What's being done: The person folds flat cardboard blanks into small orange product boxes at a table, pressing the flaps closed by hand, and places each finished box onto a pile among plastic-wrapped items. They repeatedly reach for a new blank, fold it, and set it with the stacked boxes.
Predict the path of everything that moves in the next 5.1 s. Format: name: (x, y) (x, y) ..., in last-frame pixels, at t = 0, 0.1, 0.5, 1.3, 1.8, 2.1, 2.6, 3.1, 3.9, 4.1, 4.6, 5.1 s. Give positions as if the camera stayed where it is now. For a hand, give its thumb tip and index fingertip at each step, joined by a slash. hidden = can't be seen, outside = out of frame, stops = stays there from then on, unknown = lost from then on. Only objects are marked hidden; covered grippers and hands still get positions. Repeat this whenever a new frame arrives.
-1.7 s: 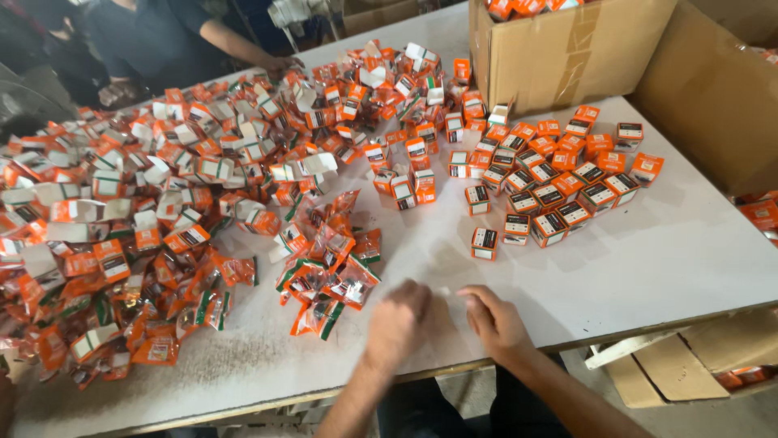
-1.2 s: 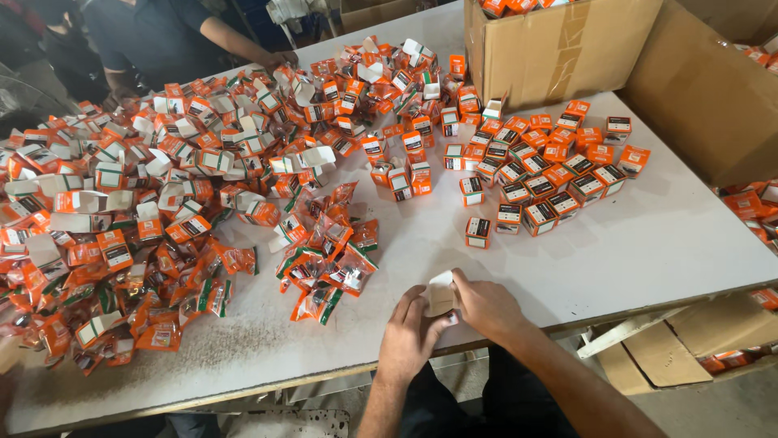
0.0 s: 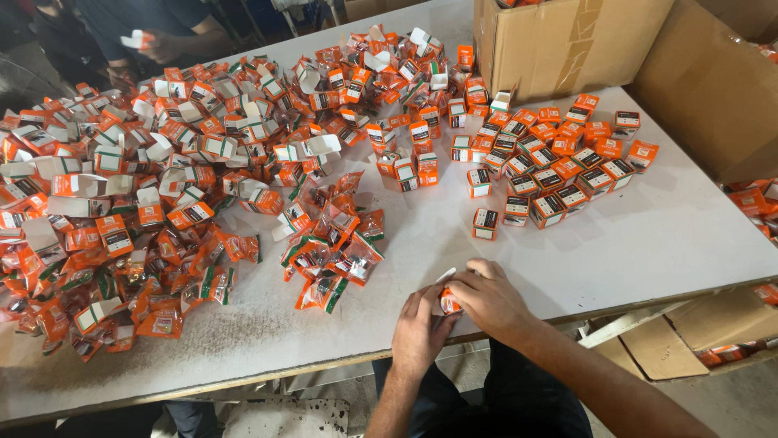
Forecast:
small orange product box: (445, 296) (445, 295) (447, 292) (447, 292) (454, 306) (451, 302) (453, 304) (463, 278) (479, 236) stops
small orange product box: (308, 148) (308, 148) (308, 148) (308, 148) (308, 148) (308, 148) (308, 148) (308, 148) (338, 124) (360, 150) (430, 267) (446, 301)
orange and green plastic packet: hidden hidden hidden hidden hidden hidden hidden hidden (473, 313) (485, 311) (498, 288) (472, 298)
left hand: (457, 317)/(442, 287) (456, 318)/(442, 286) (452, 318)/(436, 291) (450, 317)/(448, 301) (450, 322)/(433, 303) (450, 323)/(442, 305) (450, 326)/(450, 309) (347, 250)/(339, 233) (336, 144)/(333, 128) (362, 166)/(356, 149) (433, 292)/(419, 260) (431, 325)/(430, 310)
right hand: (458, 299)/(451, 286) (457, 299)/(452, 287) (452, 311)/(453, 290) (459, 313)/(455, 293) (464, 318)/(453, 296) (458, 317)/(450, 300) (472, 322)/(465, 307) (452, 258)/(445, 243) (471, 316)/(452, 296) (481, 310)/(459, 290) (479, 280)/(472, 274) (459, 290)/(461, 284)

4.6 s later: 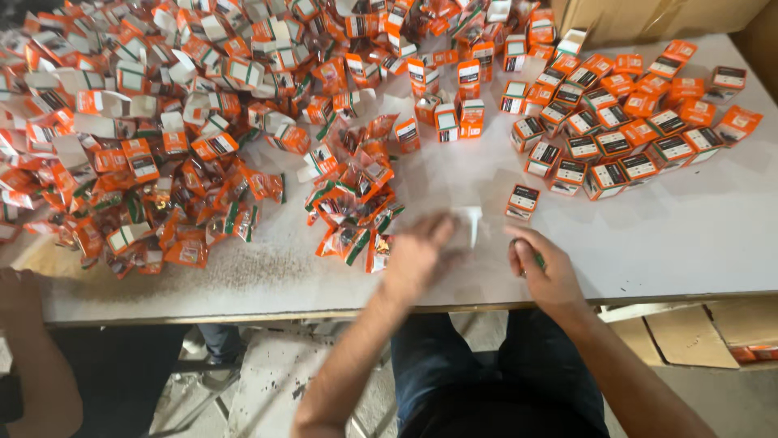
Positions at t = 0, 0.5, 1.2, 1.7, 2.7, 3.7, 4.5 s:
small orange product box: (462, 227) (474, 265) (467, 253) (472, 261) (479, 259) (482, 278) (491, 271)
orange and green plastic packet: (532, 258) (502, 265) (486, 267) (473, 270) (481, 259) hidden hidden
left hand: (461, 254)/(452, 219) (455, 287)/(456, 273) (474, 284)/(464, 244) (485, 283)/(469, 254) (477, 283)/(477, 265) (479, 296)/(469, 276) (461, 297)/(459, 276)
right hand: (513, 248)/(506, 240) (489, 255)/(493, 248) (463, 288)/(465, 249) (481, 260)/(479, 246) (493, 274)/(491, 250) (492, 288)/(488, 256) (509, 283)/(488, 265)

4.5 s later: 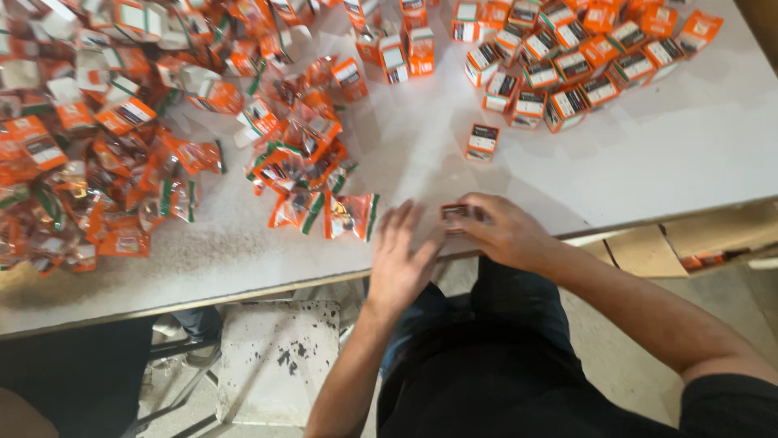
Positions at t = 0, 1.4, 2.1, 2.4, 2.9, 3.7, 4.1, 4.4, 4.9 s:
small orange product box: (456, 218) (570, 34) stops
small orange product box: (421, 51) (421, 180) (424, 228) (428, 224) (425, 204) (432, 212) (434, 212) (435, 213) (435, 204)
orange and green plastic packet: (350, 215) (483, 212) (470, 208) (463, 207) (452, 203) (442, 216) (437, 221) hidden hidden
left hand: (428, 248)/(423, 228) (424, 213)/(409, 181) (410, 248)/(414, 225) (439, 260)/(418, 231) (432, 238)/(412, 186) (439, 242)/(430, 205) (443, 238)/(433, 201) (443, 241)/(430, 206) (429, 236)/(430, 210)
right hand: (475, 227)/(451, 213) (469, 210)/(462, 202) (435, 209)/(436, 204) (436, 209)/(445, 207) (448, 210)/(460, 181) (453, 235)/(439, 213) (446, 219)/(437, 206) (446, 231)/(438, 214) (437, 210)/(446, 184)

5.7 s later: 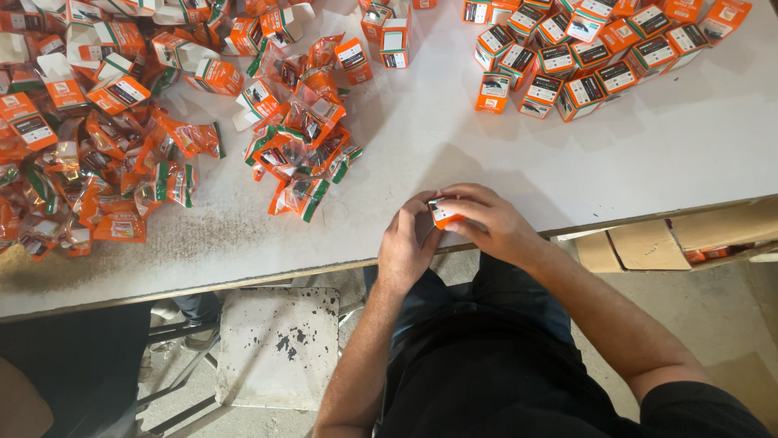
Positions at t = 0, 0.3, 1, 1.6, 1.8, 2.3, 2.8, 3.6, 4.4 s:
small orange product box: (444, 212) (444, 210) (529, 115) stops
small orange product box: (354, 61) (354, 61) (354, 61) (360, 43) (362, 38) (436, 191) (426, 187) (446, 193) (448, 199)
orange and green plastic packet: hidden hidden hidden (510, 158) (502, 192) (474, 190) (452, 200) (450, 200) (447, 211)
left hand: (443, 228)/(423, 207) (446, 228)/(424, 206) (301, 113)/(292, 95) (397, 81)/(391, 71) (360, 43)/(353, 41) (417, 211)/(437, 199) (408, 219)/(410, 202) (448, 227)/(434, 184) (450, 230)/(438, 198)
right hand: (451, 227)/(444, 207) (449, 225)/(448, 210) (448, 198)/(444, 179) (503, 153)/(499, 139) (477, 185)/(483, 187) (458, 190)/(462, 162) (445, 179)/(455, 187) (455, 224)/(441, 208) (454, 223)/(450, 200)

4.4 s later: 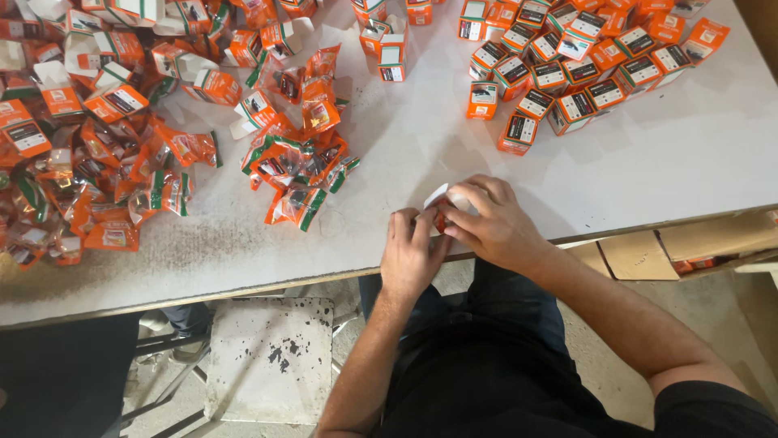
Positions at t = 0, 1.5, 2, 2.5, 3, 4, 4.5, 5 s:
small orange product box: (444, 209) (442, 219) (500, 148) stops
small orange product box: (393, 57) (393, 57) (393, 57) (393, 57) (402, 65) (415, 224) (440, 207) (438, 208)
orange and green plastic packet: (277, 159) (277, 159) (277, 160) (464, 186) (453, 194) (431, 211) hidden hidden
left hand: (446, 240)/(433, 208) (442, 240)/(436, 225) (292, 174)/(268, 151) (426, 130)/(422, 122) (407, 81)/(395, 40) (410, 243)/(423, 223) (420, 238)/(430, 217) (431, 238)/(425, 215)
right hand: (449, 233)/(446, 211) (450, 237)/(443, 223) (488, 182)/(482, 154) (446, 189)/(459, 141) (437, 236)/(435, 206) (439, 219)/(438, 195) (456, 202)/(452, 190) (452, 196)/(449, 187)

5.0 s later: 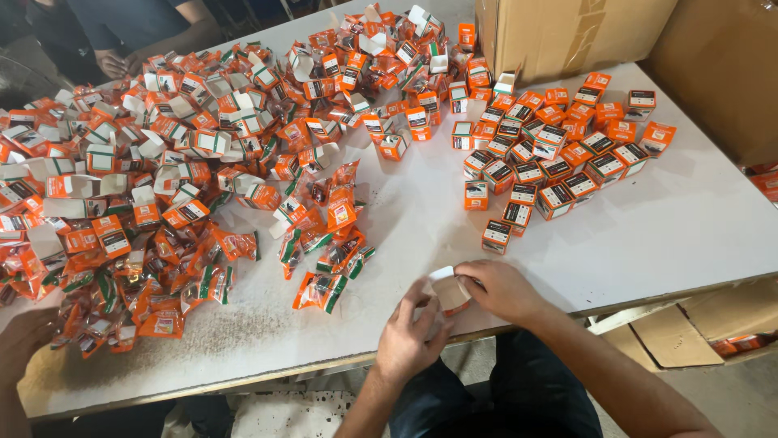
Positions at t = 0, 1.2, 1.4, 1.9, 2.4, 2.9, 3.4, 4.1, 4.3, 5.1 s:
small orange product box: (449, 292) (443, 280) (443, 280) (447, 290) (445, 277) (453, 282) (456, 298) (457, 298) (458, 298) (473, 250)
orange and green plastic packet: (320, 291) (320, 291) (320, 291) (320, 291) (320, 291) (320, 291) (320, 291) (320, 291) (320, 291) (350, 300)
left hand: (444, 320)/(437, 298) (454, 310)/(443, 277) (453, 312)/(444, 281) (458, 322)/(449, 291) (448, 309)/(438, 282) (452, 314)/(453, 291) (458, 314)/(436, 292) (461, 315)/(439, 292) (460, 318)/(445, 295) (357, 310)/(355, 293)
right hand: (461, 280)/(458, 272) (467, 308)/(450, 286) (471, 302)/(451, 288) (463, 311)/(453, 299) (459, 296)/(450, 284) (471, 303)/(462, 278) (466, 311)/(453, 289) (465, 312)/(456, 297) (465, 312)/(455, 298) (440, 309)/(430, 281)

